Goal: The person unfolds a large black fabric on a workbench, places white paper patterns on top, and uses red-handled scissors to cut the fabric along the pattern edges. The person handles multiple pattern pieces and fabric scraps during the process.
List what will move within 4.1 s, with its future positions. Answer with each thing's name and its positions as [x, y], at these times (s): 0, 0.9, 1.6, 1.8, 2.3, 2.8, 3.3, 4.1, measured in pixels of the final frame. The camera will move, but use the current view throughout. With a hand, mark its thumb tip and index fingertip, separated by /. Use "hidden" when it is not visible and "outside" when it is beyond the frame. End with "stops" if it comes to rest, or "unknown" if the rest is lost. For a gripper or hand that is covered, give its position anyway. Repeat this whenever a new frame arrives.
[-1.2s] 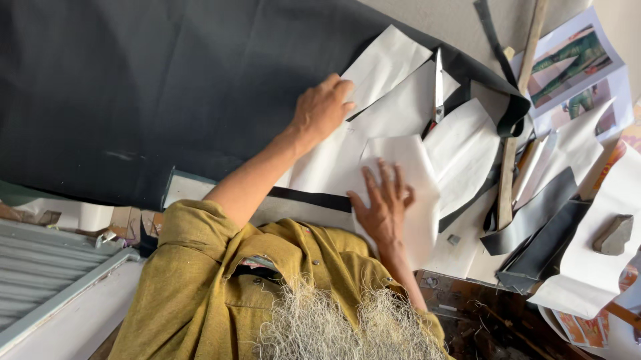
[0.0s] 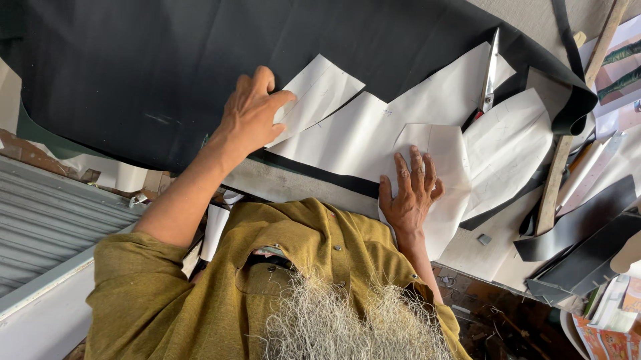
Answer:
small angular white paper pattern: [316, 97] [286, 102] [295, 103] stops
rounded white paper pattern: [431, 185] [433, 182] [424, 189] [426, 186] [424, 187] [430, 187] [431, 188] [557, 191]
left hand: [279, 126]/[290, 98] [350, 129]/[336, 86] [343, 122]/[344, 83] [343, 117]/[344, 78] [343, 109]/[343, 69] [341, 109]/[342, 69] [335, 106]/[336, 66] [335, 111]/[335, 74]
right hand: [385, 176]/[397, 155] [386, 178]/[398, 157] [419, 169]/[451, 154] [416, 172]/[482, 153] [426, 169]/[468, 136] [432, 173]/[464, 129] [428, 173]/[469, 128] [586, 179]/[609, 171]

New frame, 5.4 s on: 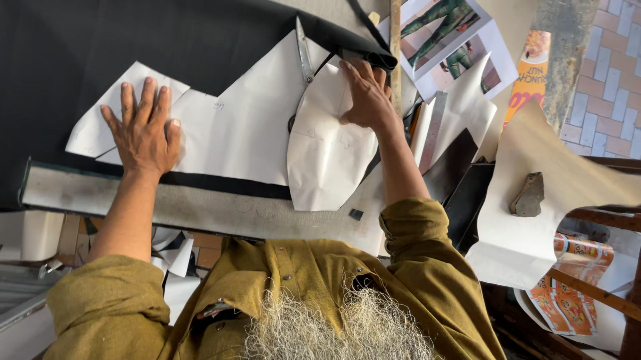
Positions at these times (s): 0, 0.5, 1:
rounded white paper pattern: [329, 140] [329, 140] [334, 128]
right hand: [343, 124]/[343, 59] [341, 114]/[347, 60] [387, 101]/[399, 86]

